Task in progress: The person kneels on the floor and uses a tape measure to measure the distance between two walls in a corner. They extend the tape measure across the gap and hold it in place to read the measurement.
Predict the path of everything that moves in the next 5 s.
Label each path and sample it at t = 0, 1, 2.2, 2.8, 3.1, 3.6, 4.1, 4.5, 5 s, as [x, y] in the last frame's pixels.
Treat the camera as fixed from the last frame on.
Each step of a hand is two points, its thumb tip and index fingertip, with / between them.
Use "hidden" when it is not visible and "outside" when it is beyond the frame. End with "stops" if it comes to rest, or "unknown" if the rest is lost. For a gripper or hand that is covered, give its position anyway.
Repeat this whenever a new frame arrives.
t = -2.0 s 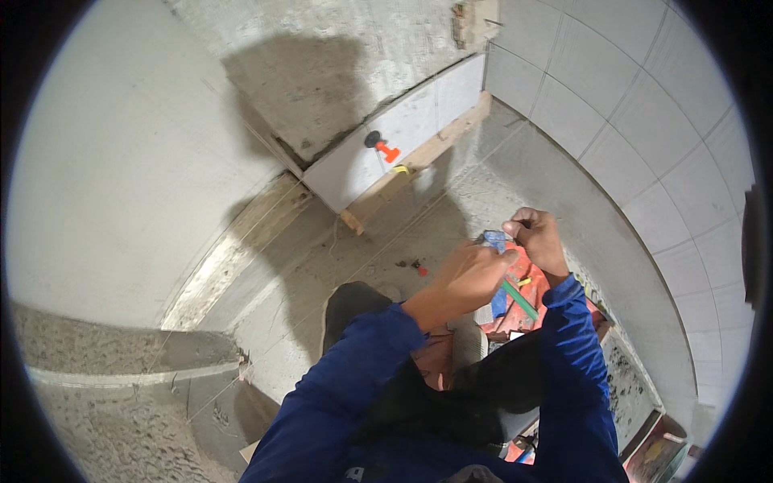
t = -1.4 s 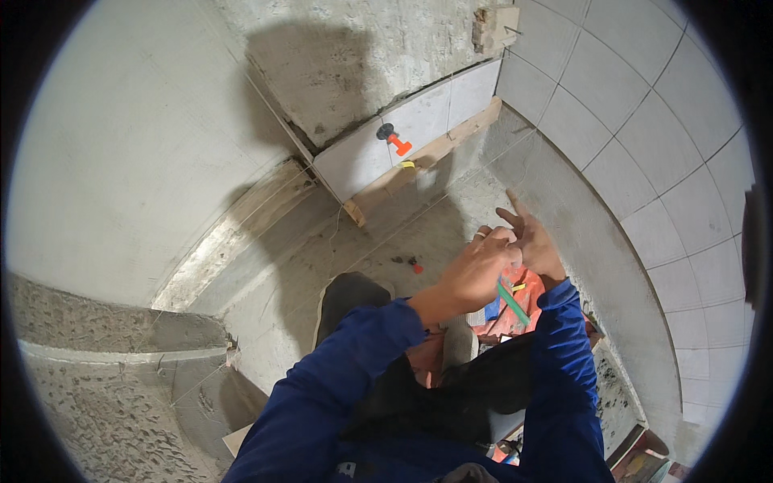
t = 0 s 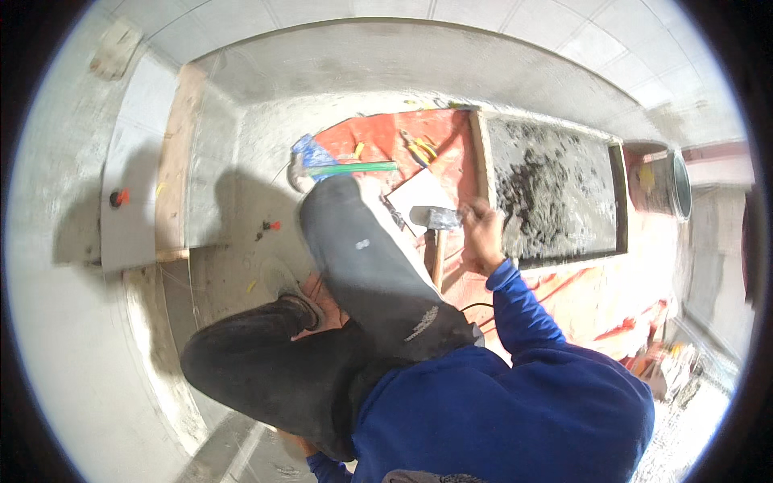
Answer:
tape measure with dark case and green blade: [443, 219] [382, 223] [190, 434] [195, 414] [204, 426] [220, 424] [212, 420] [224, 417] [185, 388]
left hand: [295, 406]/[283, 402] [267, 463]/[253, 459] [218, 429]/[163, 421] [202, 444]/[181, 428] [205, 435]/[194, 415] [225, 430]/[209, 410] [209, 424]/[199, 408] [239, 421]/[218, 417] [209, 473]/[206, 481]
right hand: [460, 210]/[459, 207] [379, 236]/[381, 209] [201, 439]/[176, 413] [202, 424]/[190, 393] [224, 430]/[203, 408] [247, 432]/[210, 410] [234, 425]/[194, 412] [240, 428]/[201, 419] [208, 393]/[173, 398]

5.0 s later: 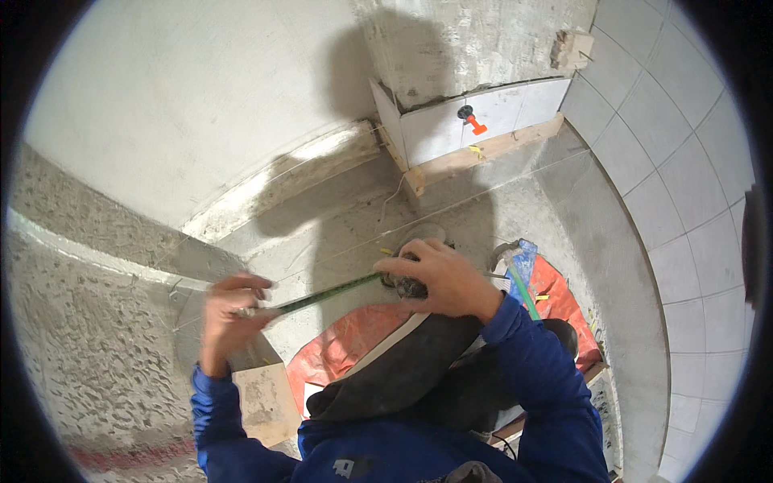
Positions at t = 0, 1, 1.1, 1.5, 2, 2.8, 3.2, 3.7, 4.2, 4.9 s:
tape measure with dark case and green blade: [406, 280] [398, 310] [379, 314] [352, 327] [344, 328] [259, 313] [248, 308] [251, 301] stops
left hand: [271, 316]/[250, 312] [371, 278]/[393, 273] [367, 275]/[385, 280] [369, 299]/[367, 316] [350, 304]/[343, 315] [254, 300]/[250, 309] [251, 297]/[247, 304] [255, 292]/[250, 298] stops
right hand: [408, 304]/[382, 266] [406, 324]/[405, 278] [420, 288]/[421, 250] [500, 204]/[495, 217] [495, 202]/[487, 207] [553, 160]/[551, 165] [549, 162]/[548, 166] stops

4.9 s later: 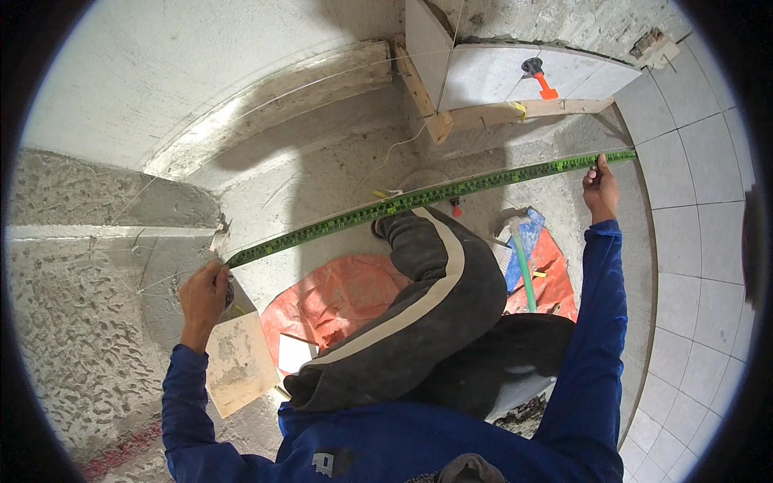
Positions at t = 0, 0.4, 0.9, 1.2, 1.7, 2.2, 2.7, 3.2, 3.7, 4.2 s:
tape measure with dark case and green blade: [222, 291] [222, 291] [222, 290] [222, 291] [221, 292] [221, 288] [250, 293] [250, 333] [237, 364] [212, 337]
left hand: [224, 268]/[219, 273] [223, 268]/[219, 274] [223, 267]/[219, 270] [222, 268]/[219, 271] [222, 267]/[218, 272] [222, 265]/[216, 273] [231, 260]/[225, 269] [226, 279]/[217, 287] [212, 303]/[206, 299] [193, 270]/[190, 275]
right hand: [602, 156]/[597, 157] [602, 156]/[597, 158] [601, 155]/[598, 158] [602, 155]/[598, 159] [603, 156]/[599, 159] [603, 156]/[600, 160] [608, 151]/[607, 157] [614, 158]/[613, 163] [625, 165]/[623, 171] [606, 122]/[602, 123]

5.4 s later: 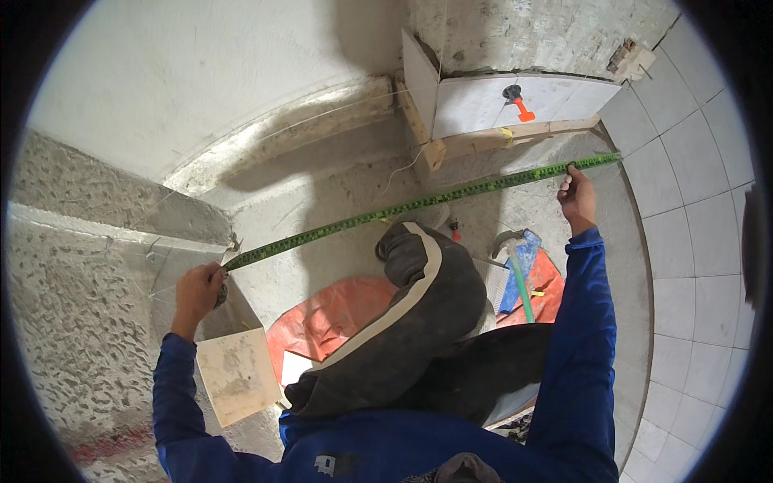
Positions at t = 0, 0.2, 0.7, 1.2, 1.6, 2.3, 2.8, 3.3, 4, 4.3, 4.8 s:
tape measure with dark case and green blade: [216, 293] [221, 291] [224, 300] [223, 295] [225, 293] [230, 299] [245, 311] [217, 345] [196, 353] [204, 339] [235, 290]
left hand: [221, 271]/[218, 275] [224, 274]/[222, 275] [227, 283]/[226, 284] [227, 277]/[225, 277] [227, 278]/[225, 278] [230, 282]/[225, 284] [226, 286]/[222, 288] [208, 307]/[211, 305] [207, 346]/[202, 327] [214, 323]/[214, 306] [246, 246]/[246, 252]
right hand: [570, 165]/[570, 170] [573, 171]/[573, 174] [571, 176]/[572, 180] [570, 176]/[570, 177] [569, 174]/[569, 178] [572, 181]/[571, 184] [583, 172]/[581, 176] [591, 159]/[588, 163] [596, 174]/[593, 176] [578, 169]/[575, 171] [529, 163]/[522, 165]

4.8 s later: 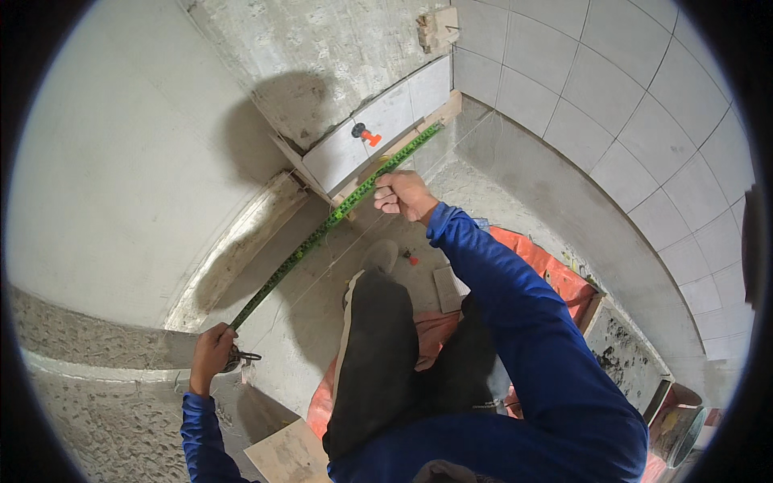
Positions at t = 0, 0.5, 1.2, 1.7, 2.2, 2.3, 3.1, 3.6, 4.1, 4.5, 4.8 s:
tape measure with dark case and green blade: [228, 356] [222, 340] [244, 312] [262, 295] [281, 287] [284, 281] [289, 285] [284, 295] [278, 300] [260, 313] [254, 320]
left hand: [230, 331]/[232, 337] [223, 316]/[225, 326] [249, 286]/[251, 298] [268, 269]/[269, 281] [291, 263]/[291, 275] [295, 258]/[295, 269] [300, 263]/[301, 271] [294, 272]/[295, 280] [290, 278]/[291, 283] [270, 291]/[272, 296] [262, 297]/[266, 303]
right hand: [379, 178]/[379, 182] [395, 186]/[393, 189] [417, 231]/[415, 228] [429, 234]/[428, 228] [437, 238]/[435, 230] [444, 237]/[439, 226] [421, 235]/[415, 224] [416, 244]/[409, 231] stops

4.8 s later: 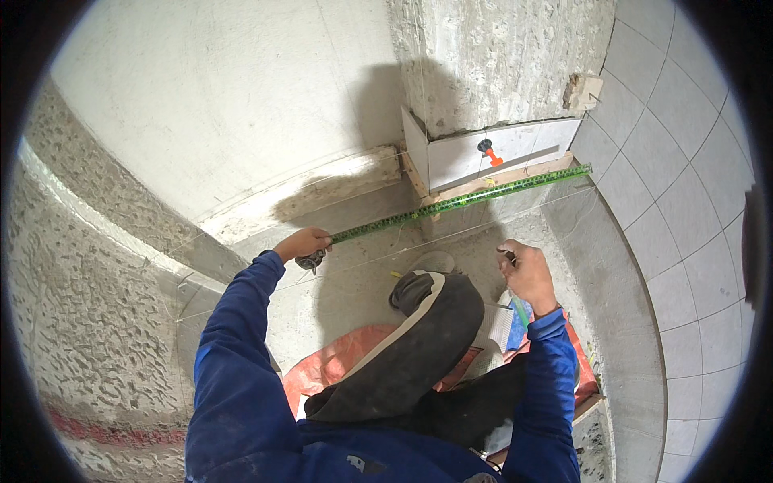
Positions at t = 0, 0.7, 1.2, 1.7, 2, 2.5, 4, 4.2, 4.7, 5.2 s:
tape measure with dark case and green blade: [309, 257] [307, 257] [318, 297] [485, 355] [536, 310] [544, 298] [529, 309] [530, 307] [536, 319] [534, 311]
left hand: [329, 241]/[328, 249] [328, 240]/[326, 248] [340, 274]/[339, 290] [526, 312]/[529, 331] [569, 280]/[570, 298] [562, 259]/[565, 280] [549, 272]/[548, 289] [550, 269]/[548, 288] [555, 279]/[552, 296] [551, 277]/[551, 293]
right hand: [503, 262]/[501, 248] [511, 243]/[508, 242] [515, 228]/[506, 227] [602, 252]/[547, 213] [626, 238]/[596, 217] [613, 221]/[580, 209] [604, 224]/[562, 214] [606, 223]/[564, 212] [612, 232]/[570, 221] [606, 229]/[564, 221]

